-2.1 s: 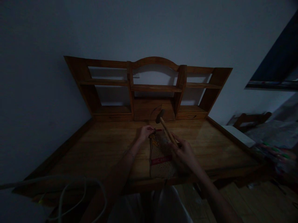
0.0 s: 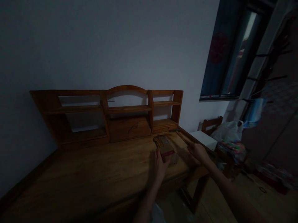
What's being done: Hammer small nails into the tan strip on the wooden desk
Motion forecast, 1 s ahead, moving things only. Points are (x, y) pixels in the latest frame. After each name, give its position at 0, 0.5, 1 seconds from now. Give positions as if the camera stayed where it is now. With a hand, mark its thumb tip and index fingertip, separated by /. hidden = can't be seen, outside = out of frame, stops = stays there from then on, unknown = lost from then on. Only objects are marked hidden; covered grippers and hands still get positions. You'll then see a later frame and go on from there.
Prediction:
wooden-handled hammer: (183, 139) (179, 142) (174, 144)
left hand: (168, 156)/(159, 148) (150, 165)/(148, 158) (151, 165)/(149, 157)

